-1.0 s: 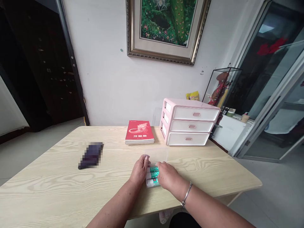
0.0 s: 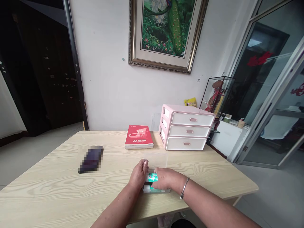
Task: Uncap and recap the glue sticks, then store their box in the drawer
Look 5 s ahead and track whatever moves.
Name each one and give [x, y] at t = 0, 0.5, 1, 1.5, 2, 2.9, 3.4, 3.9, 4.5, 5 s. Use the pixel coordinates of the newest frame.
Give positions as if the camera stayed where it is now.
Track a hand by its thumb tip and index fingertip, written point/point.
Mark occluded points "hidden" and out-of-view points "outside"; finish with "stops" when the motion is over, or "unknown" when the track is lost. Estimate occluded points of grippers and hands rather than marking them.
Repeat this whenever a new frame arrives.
clear plastic box with hinged lid: [155, 183] [158, 179] [158, 179] [158, 179] [158, 179] [158, 179] [171, 174] [184, 170] stops
green and white glue stick: [152, 189] [152, 189] [152, 189] [152, 188] [154, 183] [133, 176] [135, 174] [137, 173] [137, 163] [136, 159]
green and white glue stick: [153, 179] [153, 172] [133, 173] [133, 172] [134, 170] [132, 168] [135, 169] [136, 168] [138, 159] [135, 155]
green and white glue stick: [153, 175] [154, 169] [135, 168] [135, 166] [135, 164] [134, 164] [136, 164] [139, 164] [139, 154] [142, 151]
left hand: [147, 161]/[149, 164] [142, 164]/[143, 159] [136, 164]/[127, 154] [136, 166]/[136, 156] [137, 174]/[136, 160] [136, 167]/[137, 162] [140, 176]/[139, 163] [141, 179]/[139, 161] [140, 168]/[140, 157] [139, 162]/[138, 153]
right hand: [155, 187]/[155, 180] [154, 177]/[153, 172] [140, 189]/[140, 169] [153, 194]/[152, 184] [153, 182]/[155, 181] [135, 182]/[134, 176] [173, 178]/[170, 183] [176, 177]/[172, 168] [147, 157]/[140, 152] [147, 155]/[145, 151]

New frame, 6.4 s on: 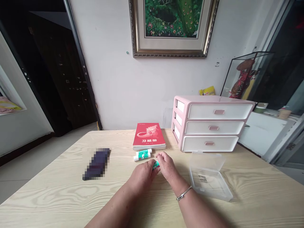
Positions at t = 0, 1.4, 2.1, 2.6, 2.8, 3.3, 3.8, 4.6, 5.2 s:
green and white glue stick: [155, 165] [146, 170] [149, 180] stops
green and white glue stick: [143, 157] [143, 157] [143, 156] [144, 157] [146, 156] [152, 161] [149, 160] [152, 169] [143, 156]
white glue stick cap: hidden hidden hidden hidden hidden hidden [152, 157] [158, 166] [165, 157]
left hand: [159, 168]/[155, 169] [149, 173]/[150, 171] [145, 160]/[146, 157] [143, 159]/[142, 157] [145, 159]/[144, 156] [156, 164]/[153, 156] [153, 162]/[153, 156] [159, 171]/[156, 175] [146, 157]/[146, 159]
right hand: [158, 155]/[156, 158] [166, 150]/[165, 149] [166, 161]/[162, 155] [164, 156]/[160, 153] [161, 152]/[158, 154] [157, 152]/[155, 157] [162, 151]/[156, 154] [159, 159]/[155, 160] [169, 148]/[167, 146]

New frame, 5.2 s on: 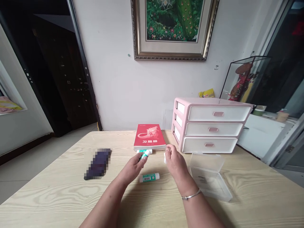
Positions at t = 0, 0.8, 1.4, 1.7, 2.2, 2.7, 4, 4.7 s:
green and white glue stick: [144, 156] [149, 171] stops
green and white glue stick: [142, 151] [146, 151] [147, 156] [150, 154] [158, 163] [151, 161] [148, 161] [148, 161]
white glue stick cap: [165, 157] hidden hidden hidden hidden [174, 167] hidden hidden
white glue stick cap: hidden [150, 151] [151, 156] [154, 153] [163, 154] [174, 155] hidden hidden
left hand: [147, 157]/[147, 159] [144, 156]/[148, 152] [146, 159]/[146, 152] [149, 158]/[150, 154] [158, 167]/[158, 164] [152, 157]/[154, 165] [142, 155]/[144, 154] [127, 136]/[137, 163]
right hand: [170, 149]/[168, 147] [173, 155]/[171, 157] [168, 152]/[166, 154] [164, 150]/[162, 156] [161, 154]/[159, 158] [174, 150]/[170, 151] [169, 153]/[166, 150] [171, 132]/[167, 156]

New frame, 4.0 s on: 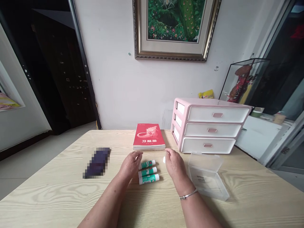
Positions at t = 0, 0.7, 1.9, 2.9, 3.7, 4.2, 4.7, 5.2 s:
green and white glue stick: [147, 164] [147, 164] [147, 164] [147, 164] [145, 151] [145, 153] [149, 155] [150, 157]
white glue stick cap: hidden hidden hidden hidden hidden [169, 158] [162, 149] [159, 151]
left hand: [141, 154]/[144, 153] [127, 135]/[137, 162] [121, 127]/[125, 156] [126, 128]/[128, 157] [144, 154]/[146, 150] [145, 154]/[145, 152] [152, 156]/[153, 156] [153, 158]/[151, 166]
right hand: [168, 152]/[165, 149] [171, 132]/[166, 155] [172, 127]/[171, 151] [171, 128]/[169, 152] [171, 156]/[171, 154] [171, 159]/[170, 158] [164, 148]/[162, 143] [161, 152]/[159, 146]

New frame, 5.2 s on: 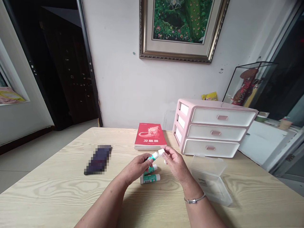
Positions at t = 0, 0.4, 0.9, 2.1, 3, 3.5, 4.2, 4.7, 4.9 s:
green and white glue stick: [152, 158] [152, 159] [152, 162] [151, 160] [141, 157] [146, 167] [209, 180] [203, 179] [209, 182]
white glue stick cap: [161, 152] [159, 155] [157, 158] [157, 158] hidden hidden [202, 177] [198, 178] [198, 178]
left hand: [155, 158]/[153, 166] [154, 161]/[152, 167] [155, 163]/[155, 167] [154, 163]/[155, 162] [148, 151]/[144, 164] [149, 154]/[148, 166] [149, 154]/[151, 158] [151, 165]/[150, 165] [151, 170]/[150, 168]
right hand: [164, 152]/[161, 147] [161, 156]/[158, 150] [158, 157]/[156, 155] [159, 155]/[156, 156] [164, 151]/[159, 156] [150, 163]/[149, 155] [208, 183]/[205, 182] [200, 174]/[197, 175] [180, 170]/[175, 169]

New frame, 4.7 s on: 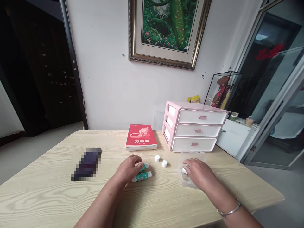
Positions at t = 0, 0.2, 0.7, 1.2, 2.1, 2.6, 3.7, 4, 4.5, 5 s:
green and white glue stick: [142, 168] [142, 167] [142, 167] [141, 155] [144, 159] [145, 161] [146, 161] [143, 160] [132, 161] [144, 164]
white glue stick cap: [165, 163] [164, 164] [157, 157] [150, 151] [149, 156] [149, 159] [151, 160] [147, 157] [134, 156] [146, 156]
left hand: [143, 163]/[142, 163] [143, 168]/[141, 167] [143, 170]/[143, 169] [143, 156]/[144, 158] [143, 162]/[146, 163] [147, 162]/[147, 165] [145, 167]/[147, 161] [145, 162]/[145, 162] [134, 152]/[134, 163] [144, 154]/[149, 163]
right hand: [185, 167]/[183, 167] [169, 164]/[165, 165] [164, 166]/[159, 162] [151, 150]/[150, 145] [150, 157]/[148, 150] [150, 155]/[148, 155] [151, 153]/[154, 165] [154, 151]/[154, 163] [152, 153]/[153, 163] [144, 162]/[142, 154]

